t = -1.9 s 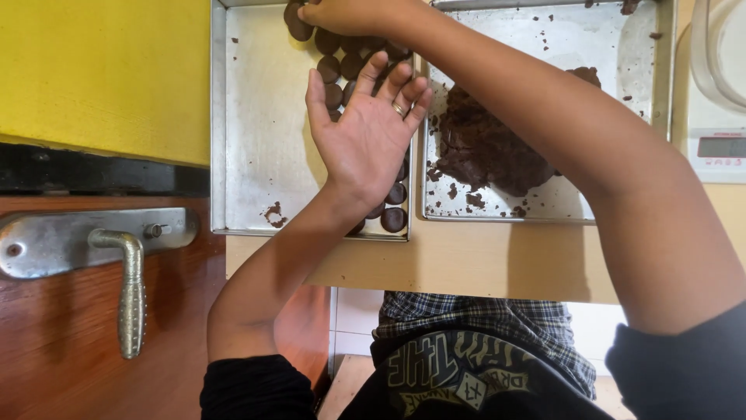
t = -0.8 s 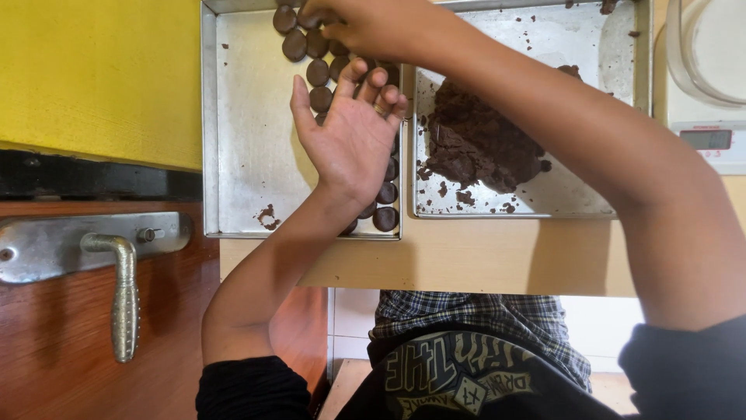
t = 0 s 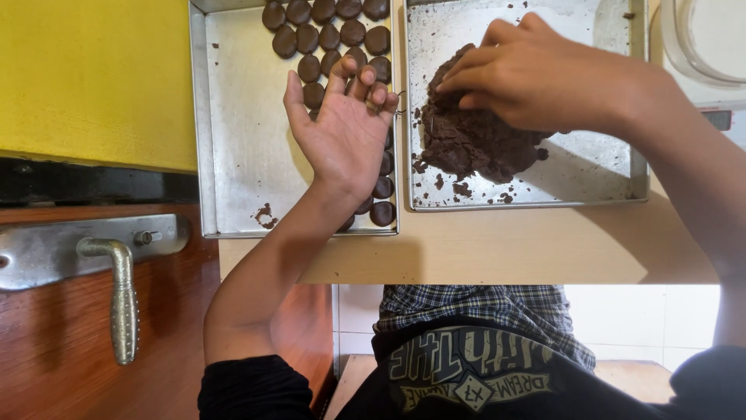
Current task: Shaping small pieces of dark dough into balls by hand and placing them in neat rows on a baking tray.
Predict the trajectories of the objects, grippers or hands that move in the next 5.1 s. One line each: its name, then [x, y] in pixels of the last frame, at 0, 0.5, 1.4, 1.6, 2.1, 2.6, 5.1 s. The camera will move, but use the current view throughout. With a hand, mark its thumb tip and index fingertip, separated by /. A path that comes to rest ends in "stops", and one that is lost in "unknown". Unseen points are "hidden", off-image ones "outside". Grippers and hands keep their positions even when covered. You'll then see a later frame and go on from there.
dark dough piece: hidden hidden hidden [405, 103] [378, 109] [367, 105] [363, 125]
left hand: [292, 76]/[348, 72] [294, 76]/[350, 74] [307, 68]/[371, 59] [342, 64]/[406, 53] [344, 73]/[402, 52] [325, 69]/[386, 44] [310, 67]/[387, 38]
right hand: [464, 109]/[440, 90] [441, 137]/[433, 119] [468, 108]/[454, 99] [424, 88]/[412, 92] [445, 77]/[448, 73] [454, 134]/[444, 125] unknown

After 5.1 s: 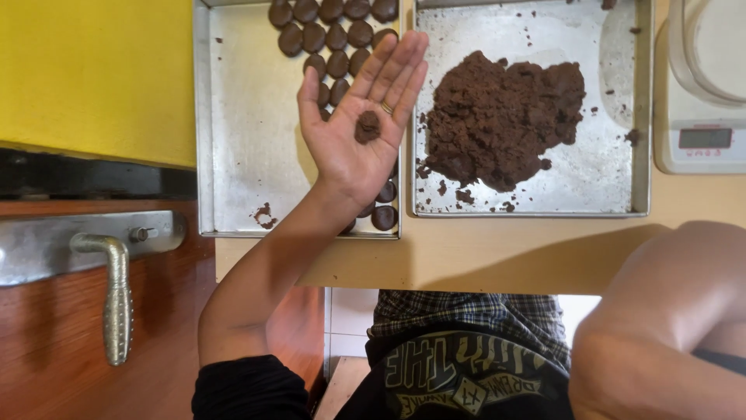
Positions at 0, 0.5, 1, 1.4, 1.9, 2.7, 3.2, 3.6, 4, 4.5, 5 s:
left hand: [315, 65]/[395, 39] [306, 64]/[393, 39] [305, 66]/[391, 40] [306, 65]/[392, 41] [307, 64]/[393, 42] [312, 64]/[396, 44] [324, 64]/[406, 47] [331, 66]/[409, 54] [332, 67]/[407, 52] [357, 66]/[423, 49] [352, 66]/[418, 51]

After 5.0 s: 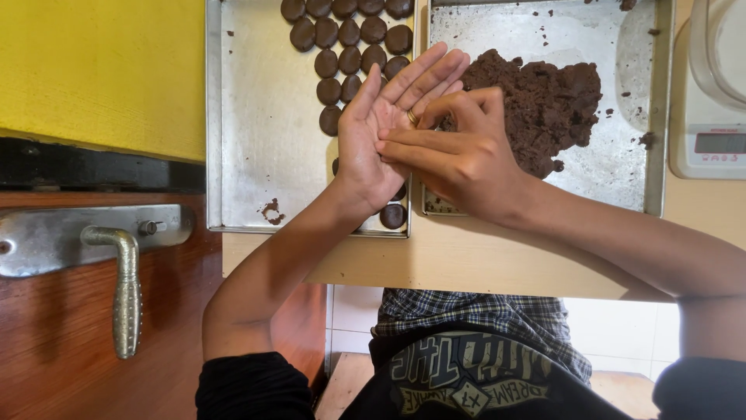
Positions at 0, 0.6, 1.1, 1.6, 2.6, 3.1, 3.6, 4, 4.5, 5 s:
left hand: [376, 65]/[444, 52] [366, 67]/[439, 39] [378, 63]/[457, 43] [377, 66]/[455, 53] [371, 63]/[467, 62] [365, 56]/[457, 47] [345, 59]/[461, 51] [335, 54]/[458, 42] [347, 64]/[410, 87] [353, 205]/[312, 85]
right hand: [390, 156]/[381, 140] [370, 194]/[361, 127] [401, 198]/[384, 148] [384, 203]/[368, 140] [403, 204]/[380, 120] [403, 184]/[388, 131] [439, 260]/[379, 157] [444, 230]/[395, 139] [426, 174]/[387, 37] [375, 193]/[323, 72]

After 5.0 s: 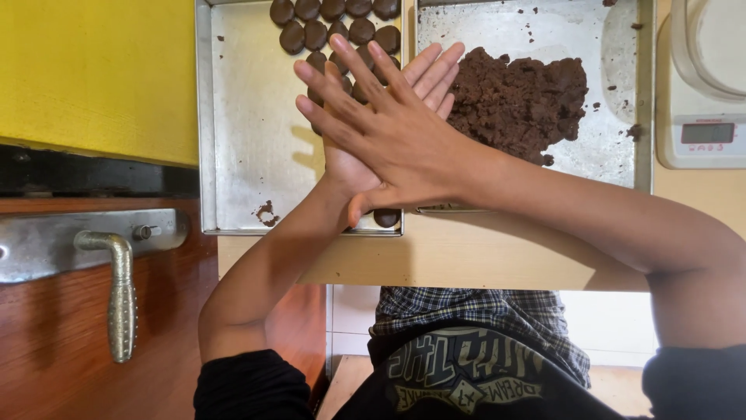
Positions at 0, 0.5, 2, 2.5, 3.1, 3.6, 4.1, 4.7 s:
dark dough piece: [386, 134] [390, 141] hidden [289, 65] [293, 67] [300, 66] stops
left hand: [342, 200]/[299, 83] [333, 55]/[443, 57] [430, 168]/[479, 181] [427, 166]/[482, 179] [430, 162]/[491, 170] [360, 96]/[384, 85] stops
right hand: [362, 187]/[308, 70] [396, 123]/[341, 63] [282, 16]/[280, 29] [294, 50]/[299, 66] [305, 65]/[298, 53] [455, 41]/[448, 47] [508, 72]/[445, 65] [506, 67]/[481, 70]

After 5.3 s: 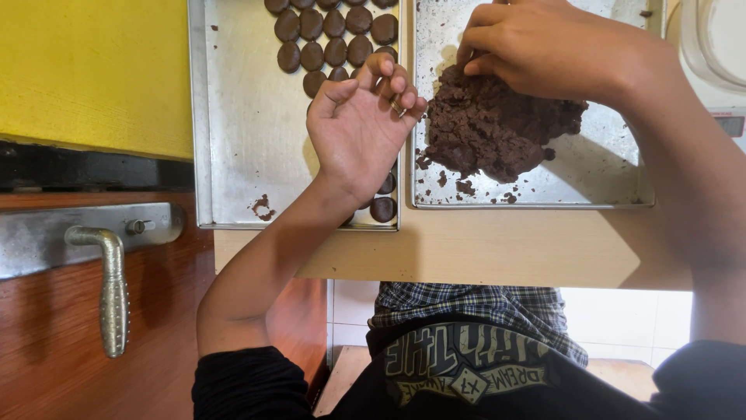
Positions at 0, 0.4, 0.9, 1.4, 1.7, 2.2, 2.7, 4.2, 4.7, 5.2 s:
dark dough piece: hidden hidden hidden [484, 81] [439, 85] [387, 103] [380, 98] [391, 102] [393, 106] [373, 99]
left hand: [354, 85]/[382, 76] [355, 86]/[383, 77] [354, 85]/[381, 75] [356, 84]/[383, 74] [355, 72]/[401, 38] [356, 61]/[415, 45] [340, 61]/[406, 41] [346, 57]/[426, 43] [356, 62]/[421, 49] [335, 63]/[398, 44]
right hand: [471, 70]/[484, 63] [471, 82]/[476, 76] [463, 91]/[465, 80] [501, 81]/[480, 85] [453, 97]/[430, 85] [429, 94]/[402, 81] [463, 55]/[467, 46] [443, 34]/[443, 30] [448, 48]/[449, 40] [466, 36]/[469, 36]

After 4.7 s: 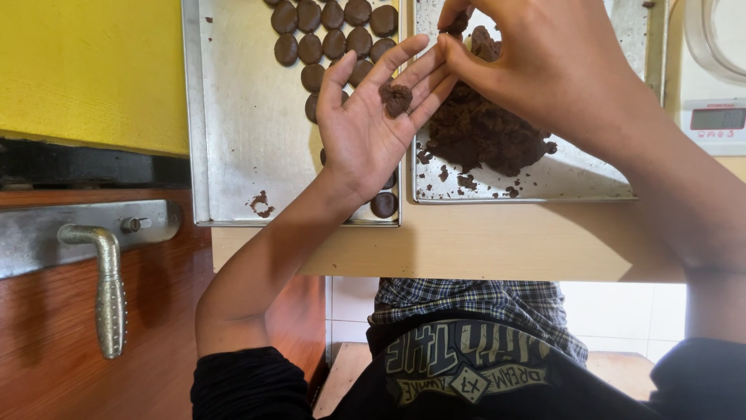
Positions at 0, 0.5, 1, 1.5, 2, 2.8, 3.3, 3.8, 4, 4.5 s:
dark dough piece: [395, 99] [374, 92] [380, 93] [380, 94] [377, 92] [376, 96] [365, 118] [363, 131] [366, 140] [370, 138]
left hand: [357, 53]/[424, 40] [335, 55]/[399, 35] [339, 53]/[404, 35] [339, 53]/[404, 35] [339, 55]/[400, 33] [328, 51]/[404, 24] [324, 53]/[406, 23] stops
right hand: [450, 39]/[452, 31] [468, 27]/[471, 28] [457, 84]/[468, 66] [478, 66]/[478, 71] [429, 50]/[427, 39] [378, 110]/[360, 68] [367, 135]/[354, 99] [376, 119]/[350, 113] [368, 120]/[356, 125] [376, 146]/[352, 134]

